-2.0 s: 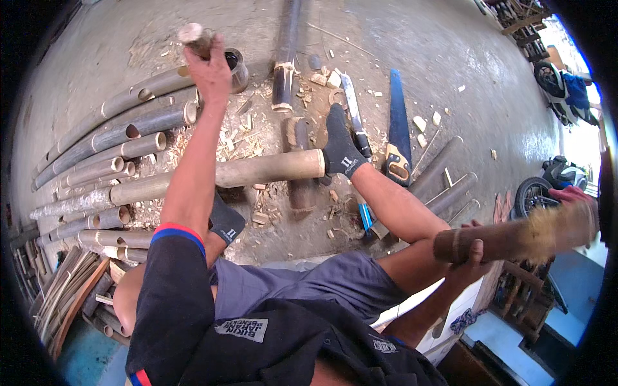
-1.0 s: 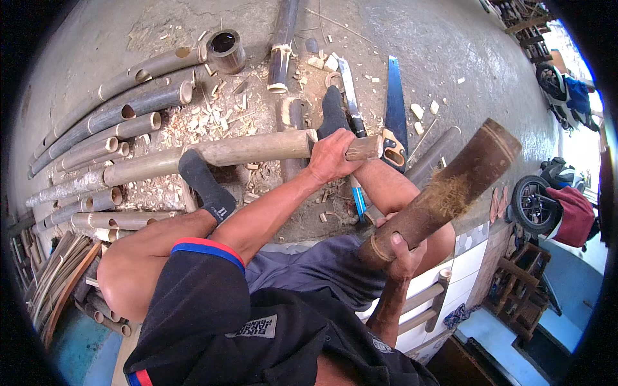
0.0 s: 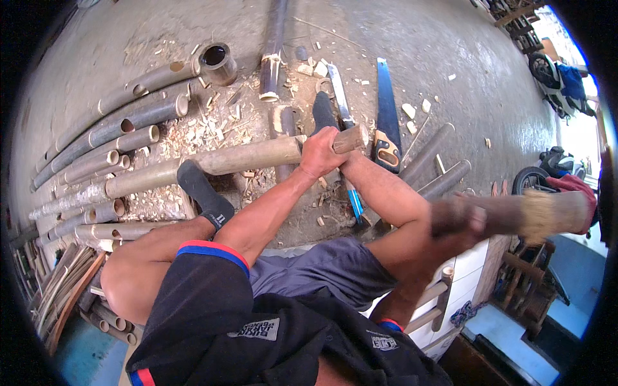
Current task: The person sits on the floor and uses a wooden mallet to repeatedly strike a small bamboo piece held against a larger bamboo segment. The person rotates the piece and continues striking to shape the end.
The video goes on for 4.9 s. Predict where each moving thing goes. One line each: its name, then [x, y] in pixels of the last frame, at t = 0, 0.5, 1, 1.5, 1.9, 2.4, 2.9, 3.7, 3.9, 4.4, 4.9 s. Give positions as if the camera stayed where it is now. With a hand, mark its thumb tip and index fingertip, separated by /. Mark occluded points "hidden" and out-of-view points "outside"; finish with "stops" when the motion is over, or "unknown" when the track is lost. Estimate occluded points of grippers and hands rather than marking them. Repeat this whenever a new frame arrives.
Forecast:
thick frayed bamboo mallet: [514, 215] [504, 211] [433, 202] [361, 172] [409, 184] [363, 181] [395, 169] [425, 120] [394, 123] [388, 120] [335, 139]
wooden-handled chisel: [331, 146] [328, 142] [322, 144] [315, 144] [318, 146] [316, 146] [325, 152] [185, 52] [188, 49] [186, 97] [234, 155]
left hand: [347, 153]/[336, 140] [345, 151]/[335, 136] [342, 150]/[332, 138] [334, 153]/[325, 141] [335, 152]/[325, 140] [335, 151]/[322, 142] [343, 151]/[330, 143] [188, 38]/[186, 42] [194, 37]/[187, 44] [190, 83]/[189, 85] [234, 142]/[235, 143]
right hand: [471, 208]/[484, 197] [467, 207]/[477, 191] [466, 205]/[478, 177] [416, 207]/[433, 190] [392, 207]/[423, 192] [352, 225]/[371, 195] [387, 206]/[396, 183] [405, 176]/[393, 154] [389, 166]/[367, 157] [354, 176]/[359, 152] [318, 208]/[343, 168]

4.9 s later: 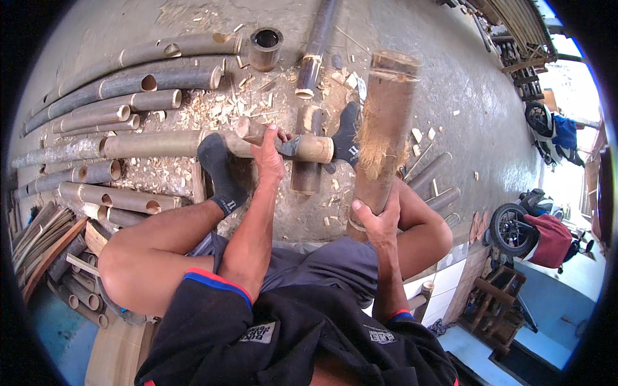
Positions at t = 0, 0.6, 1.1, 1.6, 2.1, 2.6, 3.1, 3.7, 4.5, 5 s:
thick frayed bamboo mallet: [380, 145] [353, 136] [334, 105] [162, 48] [106, 55] [101, 48] [112, 64] [260, 142] [152, 89] [381, 88]
wooden-handled chisel: [268, 139] [267, 141] [268, 141] [263, 143] [265, 152] [265, 148] [268, 149] [262, 149] [255, 149] [276, 143]
left hand: [274, 126]/[272, 128] [275, 129]/[276, 132] [275, 130]/[276, 133] [278, 136]/[274, 134] [279, 132]/[279, 133] [278, 133]/[274, 132] [281, 134]/[281, 135] [280, 129]/[273, 121] [279, 138]/[273, 129] [286, 135]/[284, 134]
right hand: [356, 202]/[379, 171] [343, 195]/[373, 152] [335, 183]/[367, 129] [255, 138]/[266, 27] [195, 133]/[190, 17] [186, 126]/[180, 9] [211, 121]/[195, 20] [312, 151]/[280, 106] [247, 143]/[224, 59] [380, 169]/[413, 130]

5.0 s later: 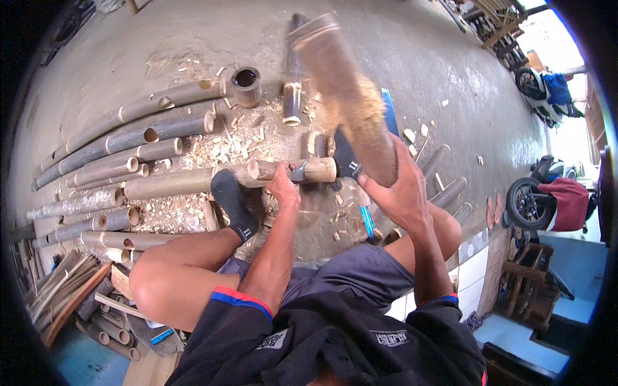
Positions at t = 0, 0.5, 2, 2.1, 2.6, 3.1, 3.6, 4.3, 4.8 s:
thick frayed bamboo mallet: [352, 104] [427, 150] [454, 218] [452, 216] [474, 210] [507, 212] [521, 236] [407, 202] [428, 199]
wooden-handled chisel: [278, 172] [312, 125] [362, 183] [362, 182] [354, 173] [354, 171] [352, 174] [342, 172] [344, 170]
left hand: [285, 163]/[284, 163] [326, 116]/[323, 119] [374, 190]/[371, 177] [373, 190]/[370, 177] [366, 183]/[361, 169] [362, 181]/[357, 167] [363, 182]/[356, 170] [354, 178]/[349, 167] [356, 178]/[350, 167]
right hand: [366, 178]/[391, 136] [406, 197]/[423, 179] [406, 251]/[418, 229] [404, 251]/[417, 228] [431, 240]/[441, 224] [472, 223]/[470, 210] [468, 227]/[466, 219] [412, 226]/[414, 222] [426, 230]/[425, 220]

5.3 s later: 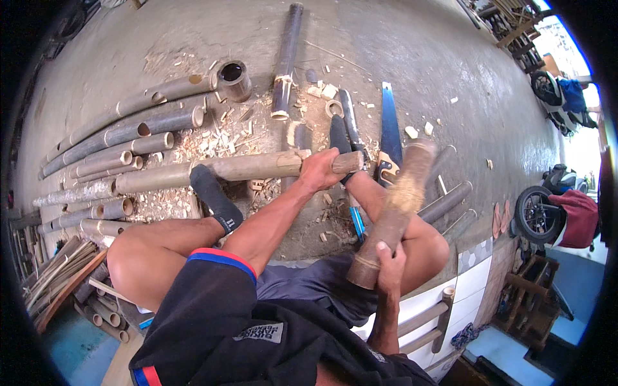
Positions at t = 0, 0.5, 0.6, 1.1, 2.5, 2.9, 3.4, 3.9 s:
thick frayed bamboo mallet: [396, 212] [402, 195] [402, 197] [371, 172] [327, 165] [280, 121] [108, 139] [104, 129]
wooden-handled chisel: [331, 165] [309, 150] [251, 131] [193, 80] [251, 163] [250, 166] [257, 166] [259, 167]
left hand: [346, 173]/[337, 162] [317, 154]/[312, 150] [269, 128]/[266, 128] [188, 66]/[188, 74] [253, 151]/[256, 154] [259, 155]/[262, 158] [265, 155]/[264, 156] [266, 158]/[265, 158]
right hand: [380, 243]/[381, 233] [379, 241]/[388, 225] [382, 238]/[390, 223] [354, 214]/[360, 201] [312, 224]/[332, 193] [285, 198]/[310, 141] [165, 154]/[143, 101] [154, 147]/[141, 97]

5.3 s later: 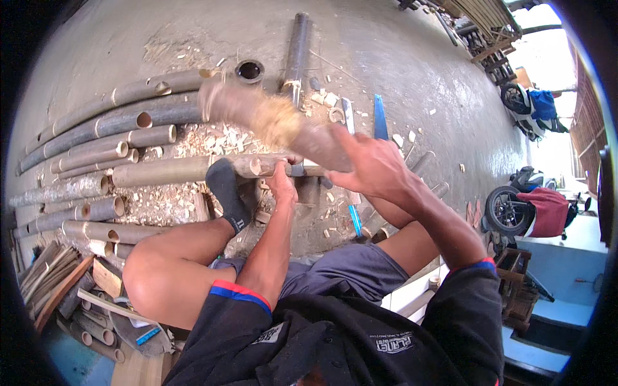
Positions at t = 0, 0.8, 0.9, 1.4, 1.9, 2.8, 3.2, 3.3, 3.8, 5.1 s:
thick frayed bamboo mallet: [285, 125] [438, 184] [429, 189] [427, 183] [425, 176] [439, 161] [438, 182] [435, 186] [454, 188] [419, 199]
wooden-handled chisel: [275, 168] [343, 166] [314, 160] [263, 160] [259, 99] [271, 57] [361, 171] [358, 168] [350, 162] [349, 165]
long pale bamboo pole: [176, 171] [176, 171] [176, 171] [182, 170] [190, 174] stops
left hand: [281, 162]/[278, 156] [350, 175]/[353, 159] [318, 170]/[324, 152] [274, 178]/[278, 157] [273, 104]/[263, 107] [291, 60]/[277, 57] [371, 178]/[368, 160] [369, 177]/[365, 160] [362, 170]/[356, 157] [356, 175]/[351, 162]
right hand: [336, 177]/[340, 132] [413, 227]/[428, 210] [407, 227]/[419, 212] unknown

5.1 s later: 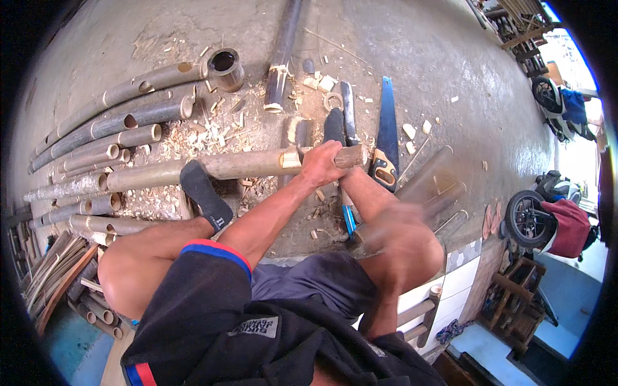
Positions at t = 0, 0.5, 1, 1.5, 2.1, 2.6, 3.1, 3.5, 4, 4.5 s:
thick frayed bamboo mallet: [410, 207] [363, 190] [376, 193] [385, 195] [380, 199] [365, 183] [397, 173] [406, 196] [407, 196] [367, 197]
wooden-handled chisel: [334, 158] [325, 162] [321, 161] [251, 116] [249, 153] [184, 53] [210, 55] [342, 174] [335, 162] [330, 166]
left hand: [342, 170]/[336, 155] [338, 164]/[332, 148] [334, 168]/[329, 157] [269, 127]/[260, 107] [258, 170]/[257, 147] [193, 40]/[195, 52] [231, 45]/[216, 47] [353, 181]/[349, 161] [347, 173]/[340, 158] [341, 171]/[335, 156]
right hand: [444, 218]/[443, 199] [369, 218]/[381, 201] [368, 221]/[374, 202] [373, 220]/[380, 203] [363, 228]/[375, 209] [351, 212]/[364, 195] [375, 214]/[392, 194] [372, 238]/[381, 220] [357, 227]/[384, 208] [367, 222]/[388, 205]

